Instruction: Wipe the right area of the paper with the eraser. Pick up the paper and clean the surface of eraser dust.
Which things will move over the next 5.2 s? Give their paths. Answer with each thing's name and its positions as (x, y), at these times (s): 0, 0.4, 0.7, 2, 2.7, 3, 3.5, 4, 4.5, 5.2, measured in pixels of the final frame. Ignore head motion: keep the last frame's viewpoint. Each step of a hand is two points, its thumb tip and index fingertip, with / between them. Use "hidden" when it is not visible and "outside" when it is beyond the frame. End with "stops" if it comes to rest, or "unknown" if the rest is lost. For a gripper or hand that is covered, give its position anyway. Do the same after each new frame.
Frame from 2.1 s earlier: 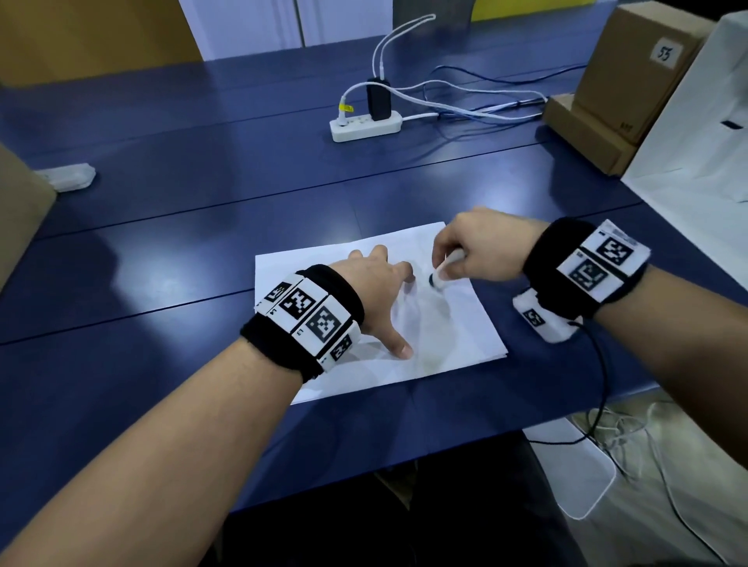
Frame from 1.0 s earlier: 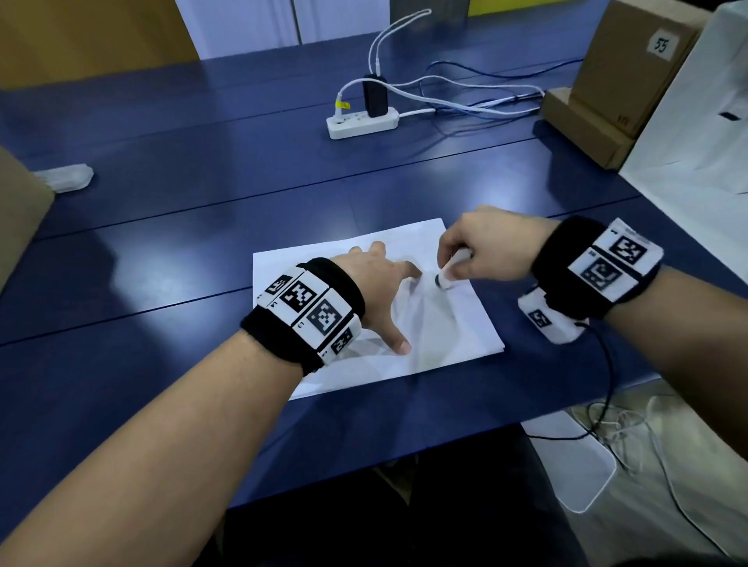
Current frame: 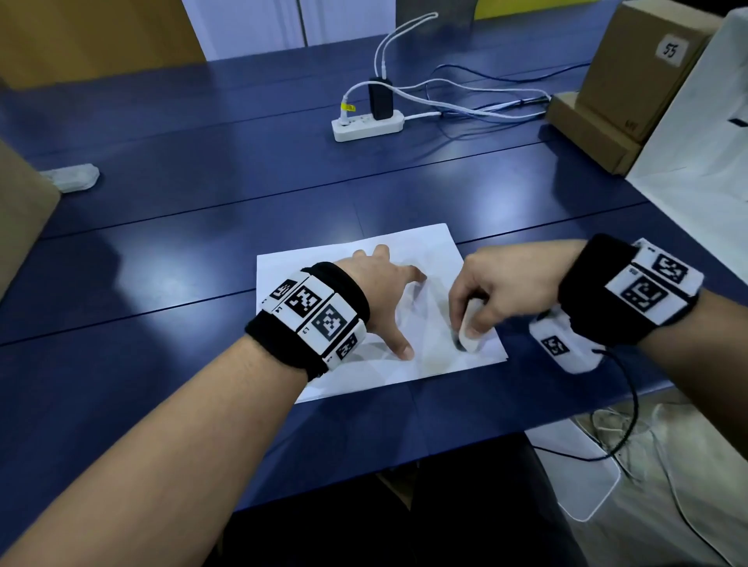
white paper sheets: (378, 312) (378, 312) (378, 312) (378, 312) (378, 312) (378, 312) (371, 310) (376, 300) (455, 378) (511, 448)
white eraser: (470, 326) (466, 317) (473, 324) (481, 321) (530, 263) (530, 272) stops
left hand: (413, 359)/(422, 276) (412, 357)/(421, 276) (411, 358)/(419, 278) (413, 360)/(425, 278) (266, 303)/(243, 282) (266, 305)/(245, 321) (323, 319)/(293, 317) (290, 308)/(262, 321) (351, 394)/(352, 384) (484, 456)/(455, 467)
right hand: (466, 339)/(459, 333) (460, 328)/(452, 325) (472, 341)/(463, 336) (477, 325)/(469, 323) (522, 265)/(536, 264) (495, 249)/(526, 268) (417, 276)/(437, 264) (462, 286)/(462, 291) (567, 355)/(562, 360) (566, 442)/(565, 439)

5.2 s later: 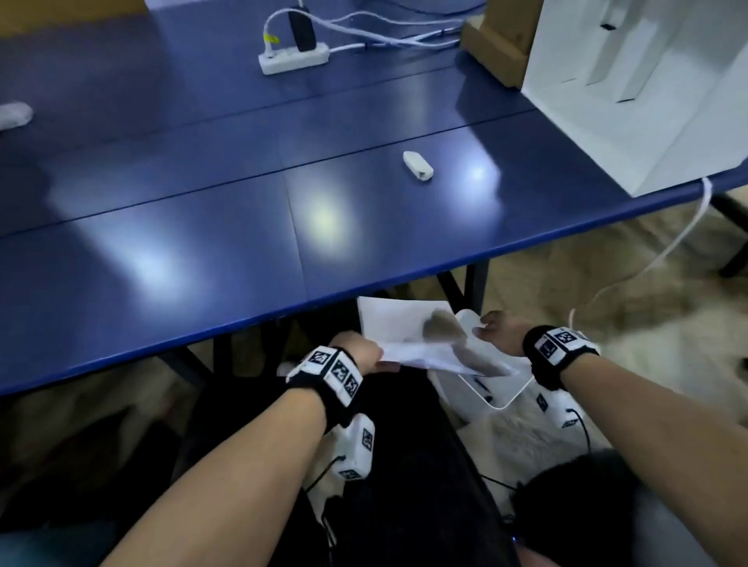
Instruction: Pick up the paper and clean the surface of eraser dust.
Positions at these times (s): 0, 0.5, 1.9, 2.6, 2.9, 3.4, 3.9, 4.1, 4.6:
white paper sheets: (423, 337) (427, 353) (439, 335) (449, 330) (436, 345) (435, 350) (464, 336) (435, 354) (433, 339)
left hand: (394, 338)/(374, 355) (397, 370)/(386, 375) (407, 351)/(400, 358) (397, 335)/(392, 339) (392, 342)/(389, 348) (407, 339)/(399, 339) (414, 336)/(406, 340) (394, 343)/(384, 342) (394, 341)/(385, 341)
right hand: (472, 330)/(476, 331) (429, 356)/(424, 354) (417, 320)/(414, 322) unknown

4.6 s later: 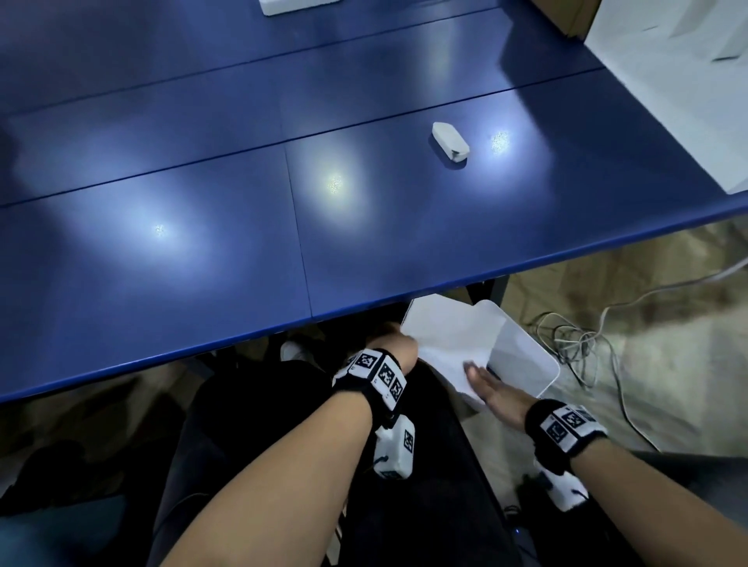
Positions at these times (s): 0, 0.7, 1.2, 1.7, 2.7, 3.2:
white paper sheets: (451, 340) (450, 344) (448, 348) (449, 336) (426, 380) (290, 294)
left hand: (408, 343)/(396, 339) (401, 341)/(393, 341) (409, 338)/(397, 334) (405, 334)/(391, 328) (321, 384)/(317, 389) (116, 302)/(135, 305)
right hand: (462, 369)/(460, 363) (492, 367)/(508, 366) (462, 345)/(464, 342) (441, 351)/(432, 333) (515, 349)/(517, 352) (446, 220)/(461, 235)

